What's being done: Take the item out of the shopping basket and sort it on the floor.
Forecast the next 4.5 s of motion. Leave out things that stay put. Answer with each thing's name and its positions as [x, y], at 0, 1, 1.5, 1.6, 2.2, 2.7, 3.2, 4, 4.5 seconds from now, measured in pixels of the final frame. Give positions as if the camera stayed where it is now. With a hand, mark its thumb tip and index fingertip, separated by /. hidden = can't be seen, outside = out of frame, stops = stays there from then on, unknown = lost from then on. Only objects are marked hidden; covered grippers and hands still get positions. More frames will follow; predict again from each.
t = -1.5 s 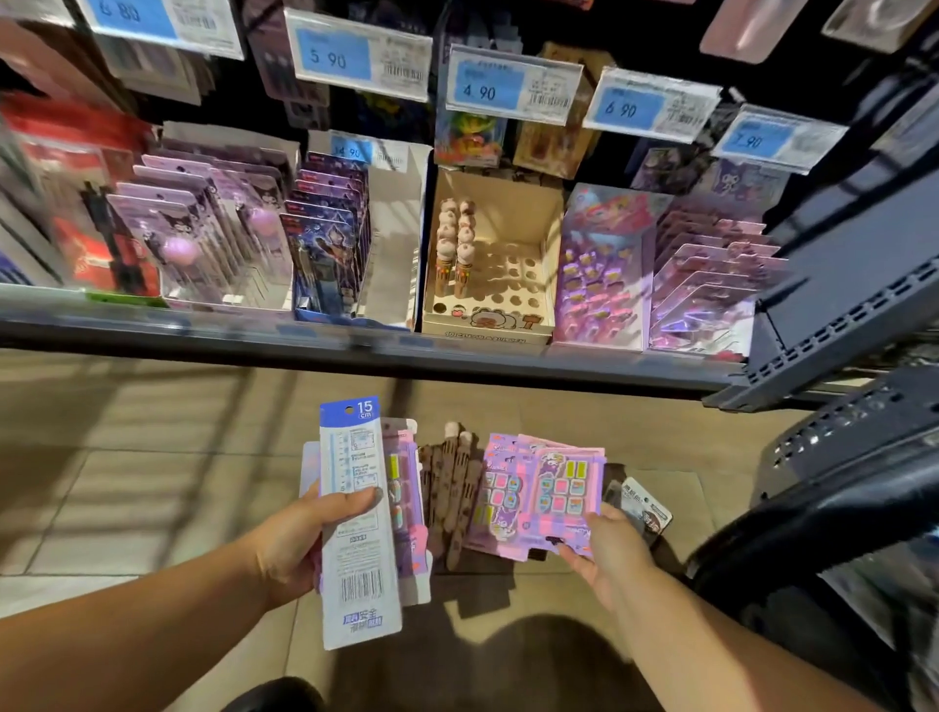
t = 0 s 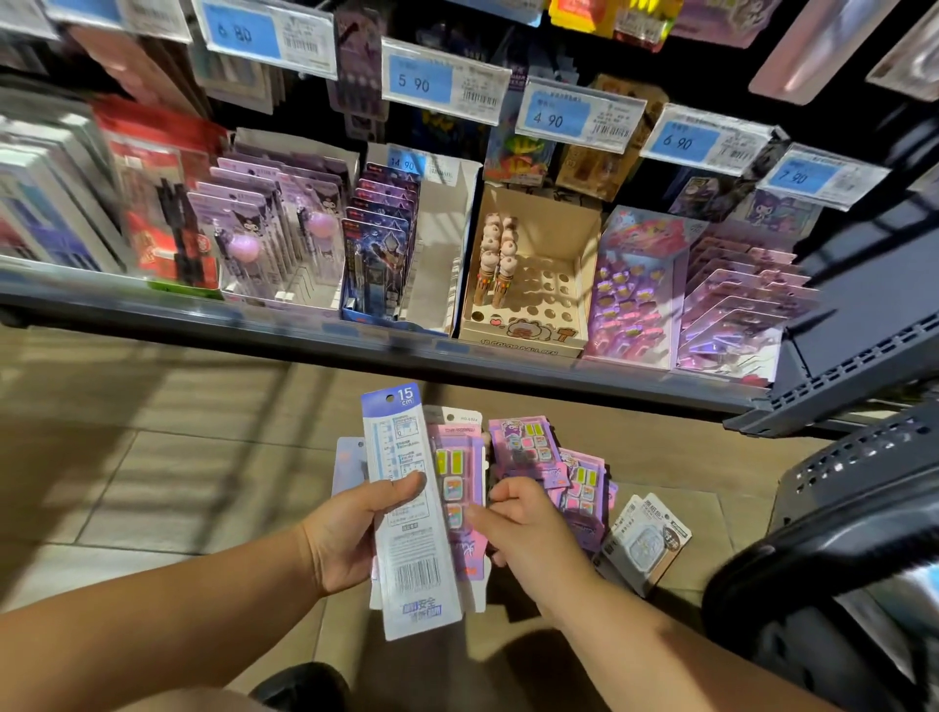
pink eraser pack: [456, 496] [456, 471] [474, 492] [480, 504] [521, 492] [586, 499] [581, 486] [538, 493] [538, 493]
pink eraser pack with white back: [472, 590] [485, 589] [478, 613] [470, 625] [475, 574] [432, 509] [440, 511] [482, 497] [471, 466]
small stack of blue ruler packs: [409, 511] [427, 482] [438, 494] [438, 501] [425, 506] [381, 492] [389, 495] [427, 482] [413, 464]
pink and green correction tape pack: [456, 417] [470, 398] [492, 416] [494, 424] [471, 434] [416, 423] [423, 425] [458, 402] [434, 389]
left hand: [436, 505]/[450, 484] [430, 453]/[446, 457] [438, 461]/[459, 467] [449, 466]/[462, 473] [443, 485]/[449, 479] [397, 473]/[409, 459] [406, 475]/[414, 456] [431, 462]/[447, 450] [412, 443]/[426, 433]
right hand: [467, 506]/[477, 502] [498, 476]/[498, 476] [497, 461]/[510, 432] [492, 478]/[506, 453] [558, 446]/[566, 444] [602, 521]/[604, 516] [566, 528]/[568, 525] [477, 489]/[474, 478] [492, 478]/[493, 443]

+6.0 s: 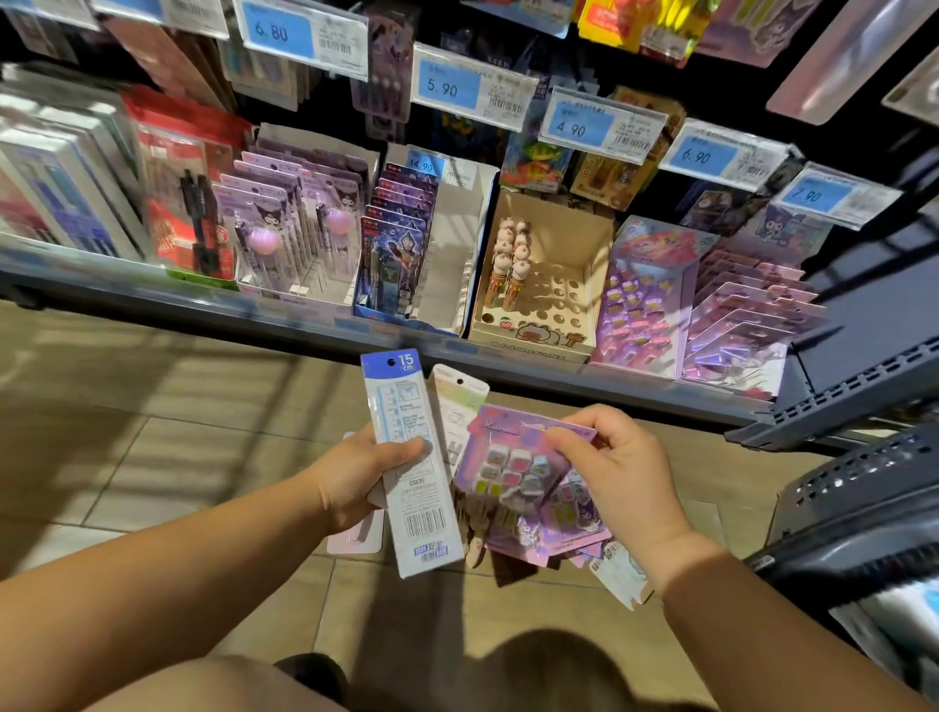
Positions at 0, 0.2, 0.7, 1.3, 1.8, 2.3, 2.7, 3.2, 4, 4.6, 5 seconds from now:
pink eraser pack with white back: [516, 464] [527, 493] [589, 487] [568, 485] stops
small stack of blue ruler packs: [411, 462] [429, 486] [398, 490] [418, 497] [440, 480] [455, 447] [452, 455] [435, 492] [355, 469] [277, 465] [277, 465]
pink and green correction tape pack: [458, 408] [479, 413] [445, 441] [468, 443] [471, 428] [446, 439] [429, 461] [377, 477] [245, 455] [314, 473] [363, 480]
left hand: [429, 450]/[432, 435] [453, 472]/[452, 468] [424, 471]/[423, 458] [430, 471]/[436, 463] [442, 448]/[457, 441] [450, 433]/[466, 434] [452, 440]/[434, 455] [411, 472]/[413, 477] [258, 469]/[256, 452] [322, 495]/[323, 483] [376, 489]/[386, 504]
right hand: [549, 431]/[554, 443] [553, 421]/[564, 441] [618, 520]/[606, 509] [554, 530]/[561, 540] [467, 513]/[483, 503] [465, 507]/[471, 462] [478, 490]/[459, 495] [461, 523]/[442, 526] [373, 499]/[362, 501] [353, 485]/[346, 491] [372, 475]/[369, 477]

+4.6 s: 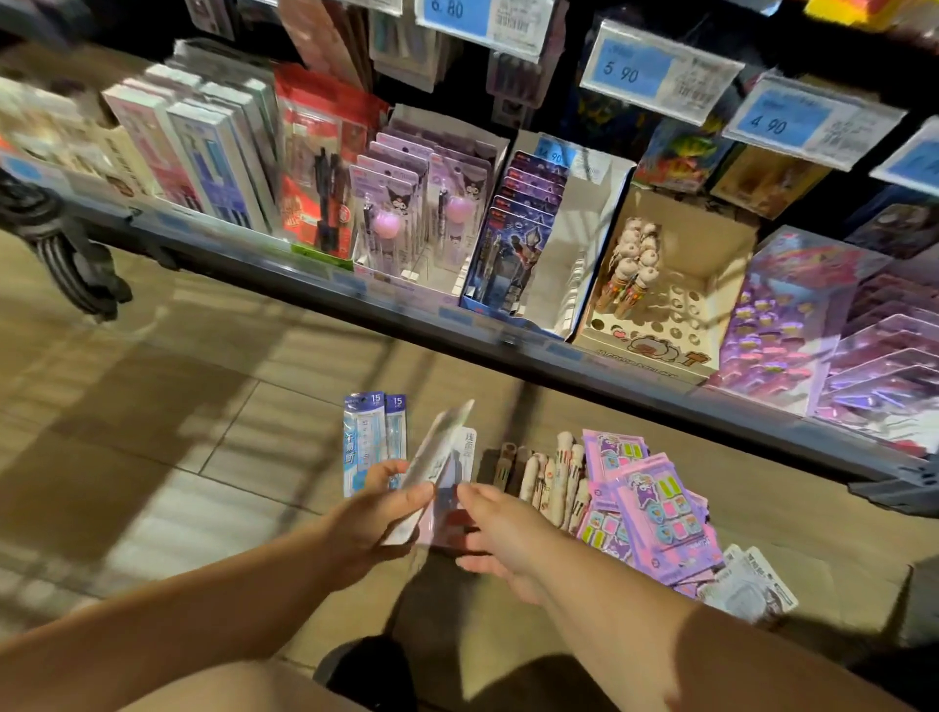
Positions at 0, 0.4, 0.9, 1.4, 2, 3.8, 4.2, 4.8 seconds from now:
pink and green correction tape pack: [430, 471] [476, 486] [465, 492] [451, 481] [484, 499] stops
left hand: [430, 491]/[424, 475] [487, 496]/[488, 510] [440, 501]/[446, 498] [428, 482]/[418, 477] [835, 569]/[789, 533] outside outside outside
right hand: [456, 484]/[446, 488] [477, 477]/[470, 477] [488, 482]/[481, 470] [573, 498]/[562, 496] outside unknown

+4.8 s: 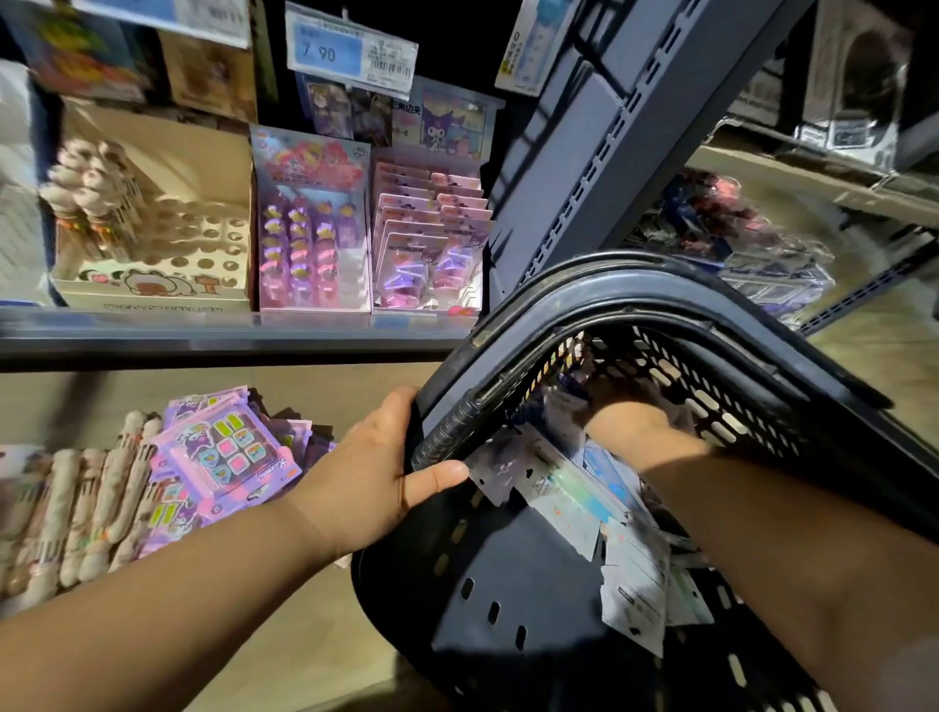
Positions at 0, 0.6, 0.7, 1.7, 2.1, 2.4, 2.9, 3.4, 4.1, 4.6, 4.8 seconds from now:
black shopping basket: [646, 514] [708, 625] [727, 644] [724, 699] [724, 699] [724, 699] [724, 699] [724, 699] hidden hidden hidden
fanned bunch of blue ruler packs: [609, 470] [619, 506] [630, 511] [591, 561] [564, 546] [532, 534] [371, 374] hidden outside outside outside
bunch of blue ruler packs: hidden hidden hidden outside [762, 704] [724, 683] [607, 416] [322, 168] outside outside outside
left hand: [469, 470]/[441, 399] [484, 459]/[431, 386] [489, 466]/[434, 378] [598, 632]/[598, 546] [600, 620]/[589, 535] [548, 569]/[552, 516] [405, 387]/[432, 358] unknown
right hand: [580, 409]/[587, 397] [659, 476]/[638, 438] [668, 474]/[652, 425] [621, 483]/[603, 391] [567, 439]/[554, 340] [572, 435]/[571, 281] [550, 391]/[548, 330] [214, 36]/[204, 7] outside outside outside

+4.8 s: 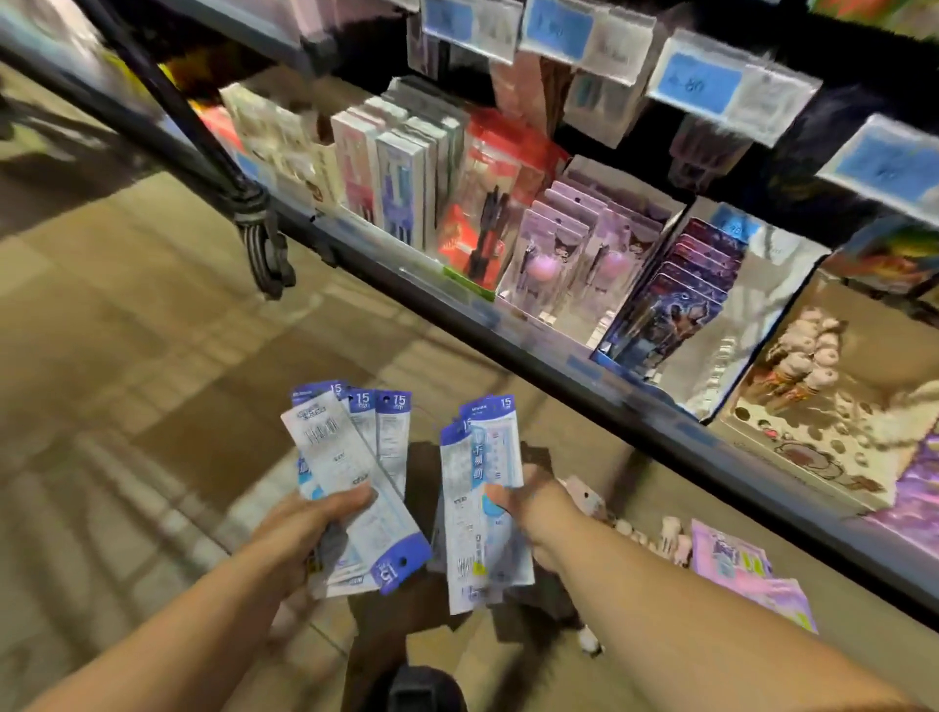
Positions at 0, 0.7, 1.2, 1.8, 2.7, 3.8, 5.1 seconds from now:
fanned bunch of blue ruler packs: [354, 489] [368, 483] [452, 495] [594, 557] [621, 585] [547, 532] [472, 507]
bunch of blue ruler packs: [486, 499] [474, 492] [529, 459] hidden hidden hidden hidden
left hand: [380, 493]/[358, 507] [388, 493]/[393, 486] [477, 523]/[478, 496] [569, 524]/[575, 511] [564, 500]/[580, 509] [524, 493]/[505, 484] [437, 518]/[416, 507]
right hand: [483, 498]/[485, 486] [508, 502]/[509, 495] [469, 520]/[479, 505] [638, 551]/[646, 545] [621, 562]/[637, 566] [539, 509]/[534, 475] [483, 576]/[531, 511]

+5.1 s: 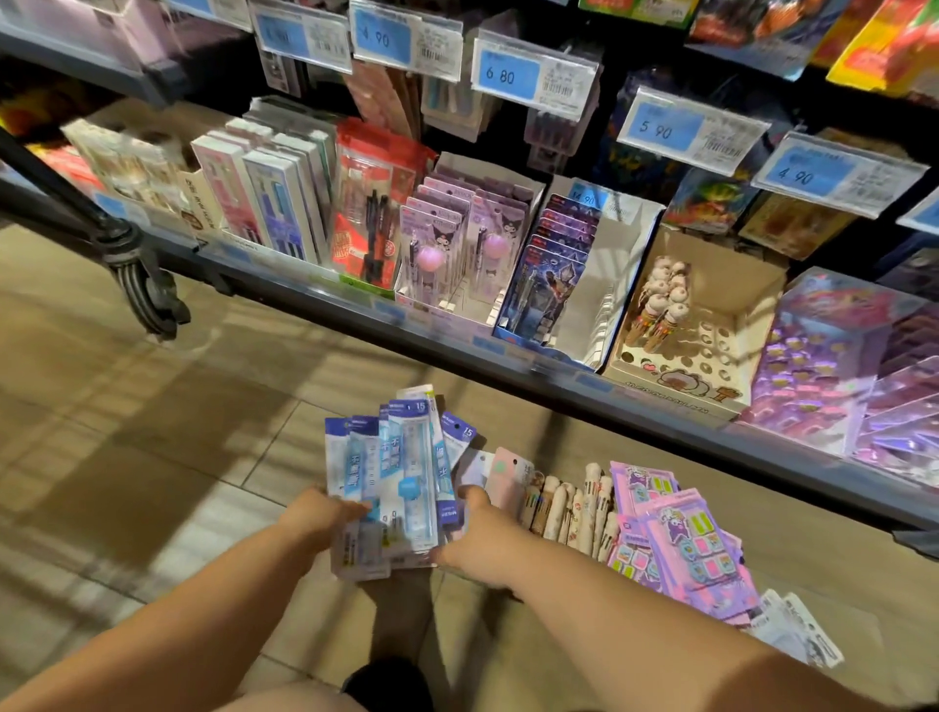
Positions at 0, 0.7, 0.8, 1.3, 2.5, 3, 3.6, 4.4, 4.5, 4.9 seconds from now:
fanned bunch of blue ruler packs: [393, 484] [462, 635] stops
left hand: [373, 512]/[353, 508] [902, 598]/[857, 536] outside outside outside outside outside outside outside outside
right hand: [423, 552]/[462, 484] outside outside outside outside outside outside outside outside outside

